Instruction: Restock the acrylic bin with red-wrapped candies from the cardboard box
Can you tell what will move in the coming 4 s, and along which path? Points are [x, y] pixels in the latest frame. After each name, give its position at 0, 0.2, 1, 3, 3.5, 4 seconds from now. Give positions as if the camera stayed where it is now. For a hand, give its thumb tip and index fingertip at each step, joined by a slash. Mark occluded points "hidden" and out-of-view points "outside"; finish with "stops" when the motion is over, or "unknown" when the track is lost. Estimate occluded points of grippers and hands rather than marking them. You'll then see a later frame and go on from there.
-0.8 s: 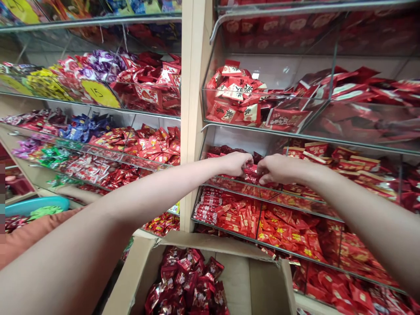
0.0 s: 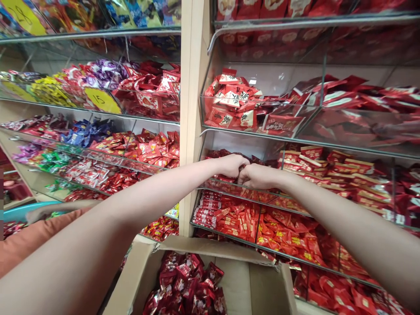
bunch of dark red wrapped candies: [241, 174] [241, 171] [238, 172] [231, 169] stops
left hand: [243, 178]/[249, 174] [238, 175]/[244, 175] [231, 167]/[240, 166] unknown
right hand: [248, 185]/[239, 189] [250, 178]/[242, 178] [252, 180]/[245, 183] unknown

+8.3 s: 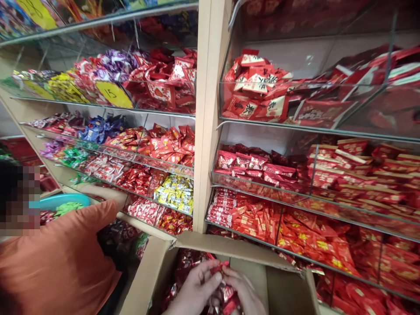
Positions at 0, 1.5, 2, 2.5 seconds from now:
bunch of dark red wrapped candies: [222, 284] [233, 267] [243, 156] [245, 161]
left hand: [222, 271]/[223, 264] [224, 260]/[223, 254] [228, 158]/[242, 146] [237, 158]/[241, 155]

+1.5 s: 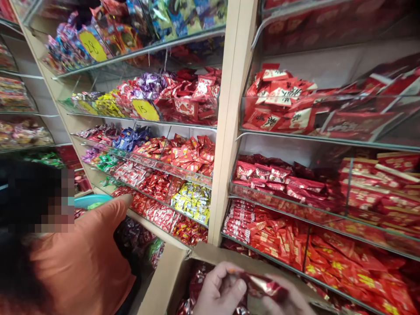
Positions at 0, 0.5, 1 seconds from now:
bunch of dark red wrapped candies: [255, 286] [265, 166] [265, 171]
left hand: [244, 276]/[242, 269] [249, 168]/[263, 156] [258, 168]/[261, 165]

